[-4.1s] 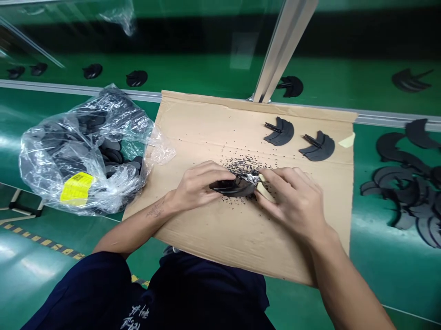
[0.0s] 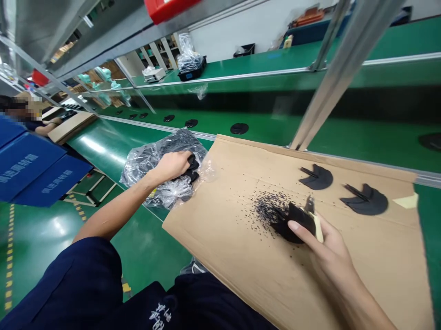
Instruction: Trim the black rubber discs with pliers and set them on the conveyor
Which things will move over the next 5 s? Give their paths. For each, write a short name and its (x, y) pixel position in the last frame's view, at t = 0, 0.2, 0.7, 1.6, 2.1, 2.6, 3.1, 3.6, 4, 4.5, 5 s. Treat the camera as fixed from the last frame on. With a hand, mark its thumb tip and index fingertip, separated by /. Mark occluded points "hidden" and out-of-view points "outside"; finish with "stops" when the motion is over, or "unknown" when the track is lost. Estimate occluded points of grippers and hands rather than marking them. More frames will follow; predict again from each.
cream-handled pliers: (315, 220) (313, 220) (307, 222) (301, 225) (304, 225) (303, 235) (296, 233) (296, 235) (296, 234) (295, 229) (291, 227)
black rubber disc: (192, 163) (224, 179) (268, 214) (268, 218) (270, 214) (266, 213) (265, 213) (262, 214) (260, 226) (262, 214) (261, 214)
curved black rubber piece with stem: (296, 225) (290, 225) (289, 226) (285, 226) (285, 223) hidden hidden hidden hidden hidden hidden
left hand: (186, 161)/(188, 156) (224, 178)/(226, 171) (270, 208)/(266, 211) (272, 214)/(273, 214) (273, 209)/(266, 213) (276, 222)/(278, 209) (273, 217)/(282, 208) (268, 216)/(282, 210) (270, 221)/(272, 222) (273, 225)/(281, 215) (270, 222)/(277, 212)
right hand: (284, 214)/(286, 207) (287, 218)/(284, 209) (281, 219)/(281, 211) (272, 221)/(275, 213) (274, 219)/(283, 213) (282, 222)/(282, 221) (278, 225)/(279, 219) (278, 225)/(280, 222) (272, 228)/(275, 223) (278, 223)/(278, 220) (288, 220)/(284, 215)

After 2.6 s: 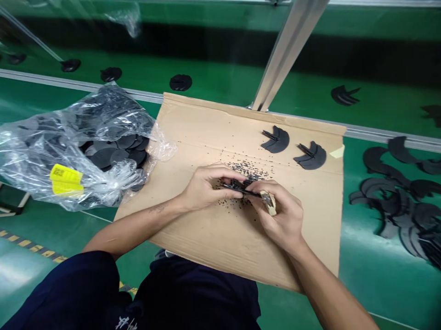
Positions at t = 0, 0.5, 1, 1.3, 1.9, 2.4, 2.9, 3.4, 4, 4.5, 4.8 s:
cream-handled pliers: (269, 202) (262, 202) (263, 203) (263, 203) (261, 197) (257, 192) (256, 195) (257, 187) (254, 216) (262, 194) (260, 194)
black rubber disc: (233, 186) (233, 187) (230, 190) (230, 203) (231, 189) (230, 190) (230, 194) (228, 187) (238, 191) (238, 195) (237, 196)
left hand: (244, 194)/(245, 179) (241, 189)/(250, 179) (236, 194)/(250, 181) (237, 196)/(239, 195) (241, 199)/(248, 184) (238, 194)/(244, 183) (238, 198)/(246, 188) (238, 191)/(243, 181) (224, 181)/(242, 180) (231, 192)/(244, 186) (230, 191)/(244, 188)
right hand: (249, 192)/(249, 191) (245, 195)/(246, 190) (246, 195)/(248, 193) (239, 201)/(243, 195) (245, 192)/(246, 190) (254, 186)/(250, 181) (260, 187)/(254, 188) (259, 184)/(255, 177) (247, 202)/(243, 199) (261, 187)/(253, 183) (262, 185)/(256, 183)

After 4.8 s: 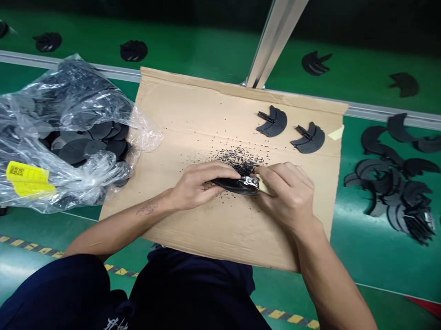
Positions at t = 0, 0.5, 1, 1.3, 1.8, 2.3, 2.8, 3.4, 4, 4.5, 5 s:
cream-handled pliers: (258, 183) (256, 187) (263, 173) (259, 173) (254, 179) (247, 184) (337, 166) (301, 162) (301, 165) (287, 178) (281, 180)
black rubber disc: (234, 185) (233, 187) (226, 174) (209, 92) (174, 60) stops
black rubber disc: hidden hidden hidden hidden hidden hidden hidden (120, 129) (103, 120) (238, 165) (236, 168)
curved black rubber piece with stem: (316, 63) (316, 63) (316, 63) (316, 63) (316, 63) (306, 76) (304, 106) (269, 157) (266, 159) (259, 169) (257, 171)
left hand: (225, 182)/(241, 178) (228, 185)/(242, 181) (232, 181)/(243, 171) (220, 78)/(222, 89) (266, 86)/(254, 92) (333, 78)/(332, 64) (323, 100)/(325, 94) (111, 128)/(119, 124) (99, 114)/(93, 115) (239, 169)/(227, 162) (238, 167)/(239, 160)
right hand: (260, 173)/(253, 171) (256, 176)/(252, 178) (264, 170)/(260, 166) (265, 172)/(258, 168) (261, 180)/(257, 178) (256, 185)/(252, 181) (334, 150)/(321, 145) (272, 156)/(278, 168) (275, 160)/(278, 168) (263, 169)/(272, 182) (251, 173)/(252, 176)

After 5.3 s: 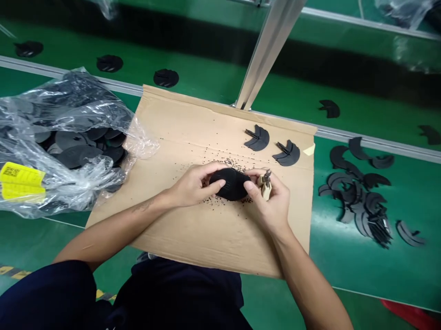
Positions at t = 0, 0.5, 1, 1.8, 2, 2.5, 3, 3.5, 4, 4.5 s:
cream-handled pliers: (266, 185) (264, 193) (252, 199) (254, 198) (260, 193) (248, 202) (249, 208) (256, 197) (244, 191) (242, 194)
black rubber disc: (227, 183) (227, 186) (222, 187) (219, 188) (223, 188) (215, 207) (216, 204) (217, 184) (217, 189) (217, 193)
left hand: (224, 182)/(231, 176) (232, 184)/(234, 174) (227, 188)/(235, 180) (232, 198)/(236, 183) (221, 175)/(235, 181) (230, 201)/(229, 200) (226, 198)/(224, 199) (228, 191)/(230, 179) (229, 197)/(233, 186) (228, 199)/(233, 189)
right hand: (242, 179)/(243, 175) (240, 184)/(243, 184) (236, 190)/(234, 187) (234, 190)/(233, 188) (235, 188)/(235, 186) (228, 200)/(229, 197) (231, 197)/(230, 199) (237, 190)/(236, 186) (239, 185)/(234, 182) (241, 186)/(236, 189)

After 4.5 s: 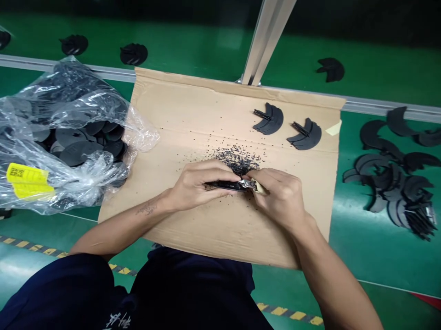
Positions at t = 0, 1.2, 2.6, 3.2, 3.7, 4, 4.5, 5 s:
cream-handled pliers: (254, 185) (268, 183) (255, 183) (259, 173) (253, 177) (248, 178) (244, 185) (274, 183)
black rubber disc: (225, 185) (234, 181) (235, 181) (226, 173) (193, 57) (186, 58) (171, 59) (171, 59)
curved black rubber piece with stem: (331, 69) (331, 69) (331, 69) (331, 69) (331, 69) (331, 69) (376, 65) hidden
left hand: (237, 192)/(242, 180) (218, 174)/(242, 171) (231, 185)/(242, 176) (233, 178)/(235, 170) (198, 48)/(194, 41) (229, 70)/(224, 77) (312, 73)/(317, 75) (257, 165)/(255, 164)
right hand: (253, 177)/(246, 180) (258, 173)/(252, 170) (256, 175)/(245, 174) (269, 169)/(258, 161) (264, 172)/(256, 171) (261, 177)/(253, 176) (257, 182)/(251, 182) (280, 177)/(267, 170)

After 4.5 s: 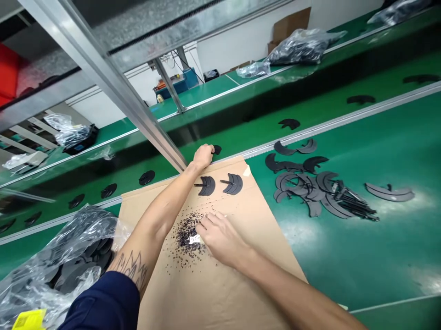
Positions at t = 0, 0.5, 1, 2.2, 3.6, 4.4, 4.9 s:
cream-handled pliers: (197, 239) (200, 228) (192, 227) (198, 224) (193, 243) stops
black rubber disc: hidden hidden (95, 238) (172, 230) (169, 241) stops
curved black rubber piece with stem: (216, 149) (181, 220) (186, 224) (193, 224) hidden hidden hidden
left hand: (211, 153)/(215, 151) (178, 222)/(180, 222) (85, 238)/(92, 239) (169, 230)/(169, 222) (171, 243)/(173, 230) (171, 243)/(173, 231) (173, 241)/(173, 233)
right hand: (207, 232)/(202, 234) (201, 222)/(193, 221) (180, 226)/(188, 230) (182, 227)/(199, 232) (183, 240)/(181, 241) stops

